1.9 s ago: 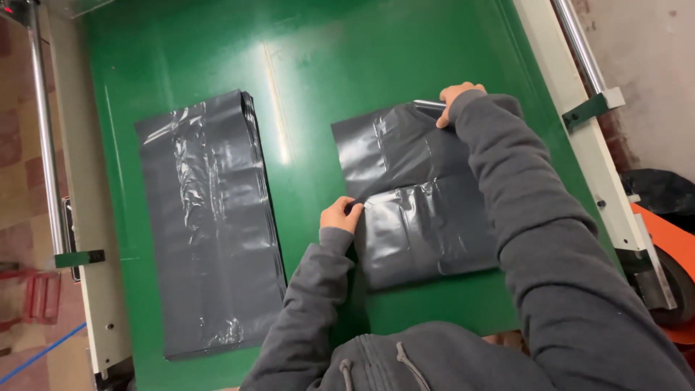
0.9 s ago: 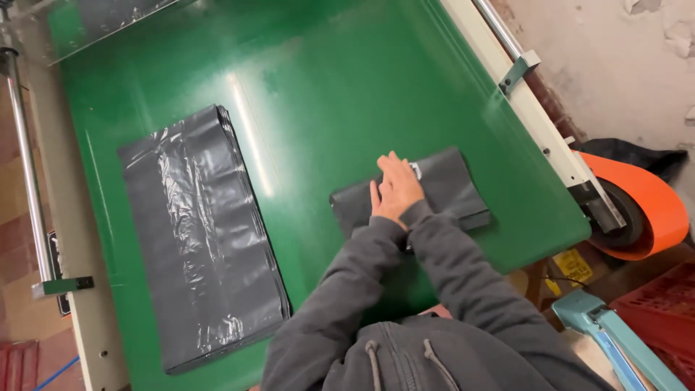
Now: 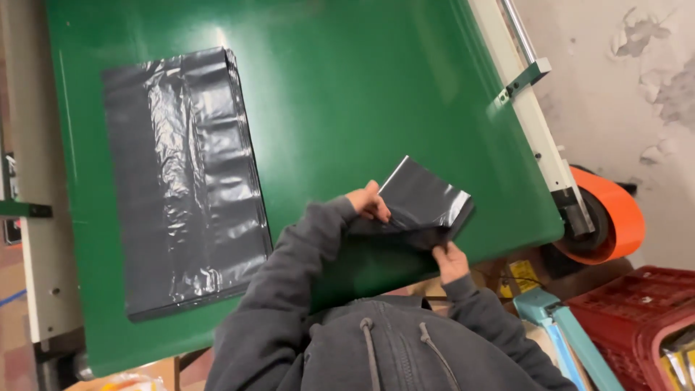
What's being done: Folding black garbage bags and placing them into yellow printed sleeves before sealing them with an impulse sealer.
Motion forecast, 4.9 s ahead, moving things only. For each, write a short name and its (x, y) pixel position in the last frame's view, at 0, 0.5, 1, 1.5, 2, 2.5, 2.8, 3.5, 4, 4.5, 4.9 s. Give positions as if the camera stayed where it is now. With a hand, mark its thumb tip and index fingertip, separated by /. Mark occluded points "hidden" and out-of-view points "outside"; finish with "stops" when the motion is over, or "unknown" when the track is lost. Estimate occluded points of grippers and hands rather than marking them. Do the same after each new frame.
stack of black garbage bags: (424, 206) (390, 227) (411, 218) stops
stack of black garbage bags: (185, 182) (185, 182) (222, 172) (267, 185) (280, 178) (286, 208) (278, 215) (299, 218) (300, 233) (325, 222) (306, 200)
left hand: (384, 194)/(387, 213) (332, 239)/(315, 219) (239, 306)/(229, 279) (173, 275)/(172, 263) (180, 194)/(177, 196) (190, 199)/(183, 209) (160, 204)/(159, 204) (268, 239)/(241, 204) (258, 288)/(255, 287) (247, 232)/(227, 228) (223, 319)/(222, 319)
right hand: (435, 247)/(432, 240) (399, 250)/(412, 243) (264, 242)/(273, 250) (347, 231)/(356, 249) (272, 111)/(272, 81) (281, 173)/(264, 161) (297, 240)/(279, 220) (255, 215)/(257, 182) (270, 300)/(255, 280) (331, 239)/(330, 243) (284, 220)/(276, 223)

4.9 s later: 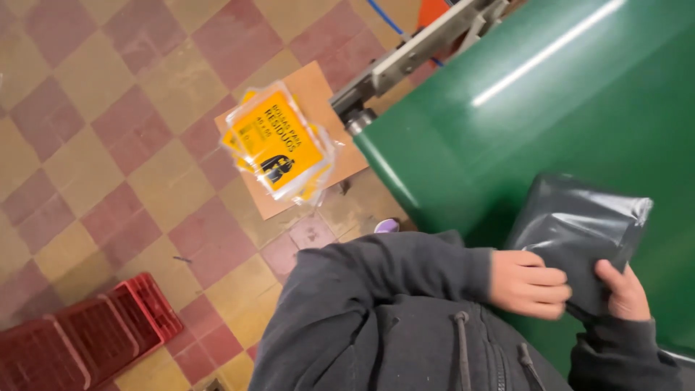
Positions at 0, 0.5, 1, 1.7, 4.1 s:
stack of black garbage bags: (579, 239) (563, 246) (561, 261) (530, 299) hidden
yellow printed sleeve: (277, 139) (280, 134) (276, 128) (554, 161) hidden
yellow printed sleeve: hidden hidden (323, 150) (323, 150) (242, 140)
left hand: (546, 297)/(549, 298) (310, 175)/(307, 167) (308, 146)/(311, 146) (526, 215)/(522, 206) (270, 178)/(269, 169)
right hand: (620, 266)/(593, 251) (572, 262)/(578, 264) (576, 278)/(585, 263) (552, 323)/(564, 301) unknown

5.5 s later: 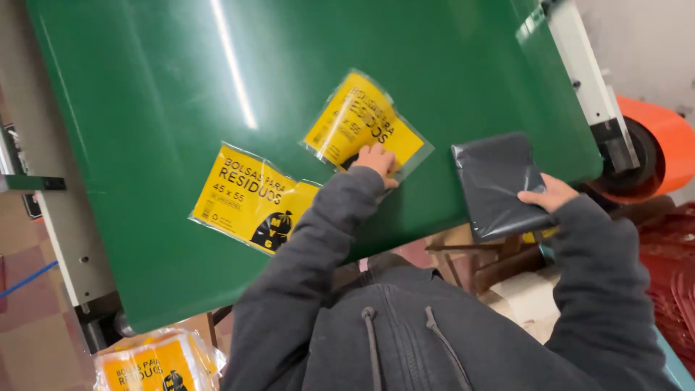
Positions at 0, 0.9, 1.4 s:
stack of black garbage bags: (502, 185) (397, 244) (380, 230)
yellow printed sleeve: (364, 128) (367, 156) (366, 155)
left hand: (396, 181)/(390, 169) (392, 199)/(395, 188) (334, 206)/(326, 204)
right hand: (515, 196)/(516, 183) (410, 217)/(418, 201) (409, 195)/(410, 200)

